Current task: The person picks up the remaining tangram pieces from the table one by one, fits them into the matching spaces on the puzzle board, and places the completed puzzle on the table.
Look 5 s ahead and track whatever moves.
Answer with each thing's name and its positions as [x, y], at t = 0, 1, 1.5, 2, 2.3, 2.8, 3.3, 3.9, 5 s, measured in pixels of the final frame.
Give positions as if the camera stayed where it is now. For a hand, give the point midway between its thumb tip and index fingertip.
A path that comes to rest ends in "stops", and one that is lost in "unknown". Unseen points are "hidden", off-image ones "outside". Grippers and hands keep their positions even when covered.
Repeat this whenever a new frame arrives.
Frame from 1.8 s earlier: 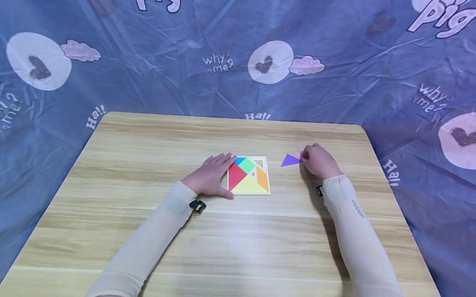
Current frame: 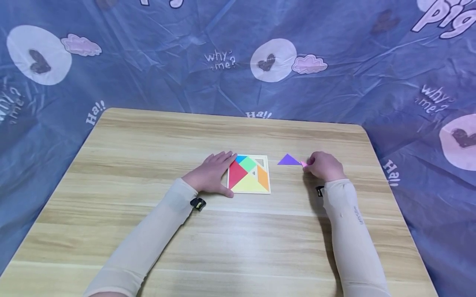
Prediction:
small pink triangle tangram piece: [305, 165] [293, 152] [286, 157] [282, 156] [275, 157] [262, 162] [257, 172] stops
right hand: [313, 166] [298, 152] [294, 155] [288, 155] [282, 151] [268, 157] [261, 168] [259, 171] [260, 174]

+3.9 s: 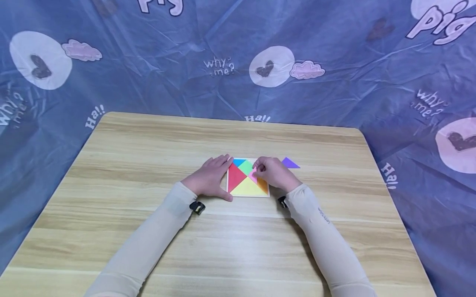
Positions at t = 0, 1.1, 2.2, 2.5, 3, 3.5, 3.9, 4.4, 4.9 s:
right hand: [258, 174] [260, 177] [291, 159] [293, 163] [292, 164] [290, 164] [289, 164] [291, 167] [290, 161]

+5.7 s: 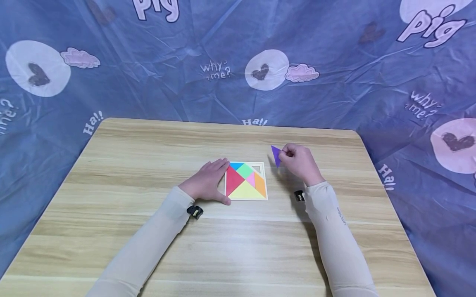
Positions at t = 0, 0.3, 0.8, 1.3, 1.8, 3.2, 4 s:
purple triangle tangram piece: [276, 154] [274, 156] [271, 156] [261, 162] [257, 167] stops
right hand: [288, 157] [284, 155] [281, 156] [271, 163] [265, 166] [277, 164] [269, 170]

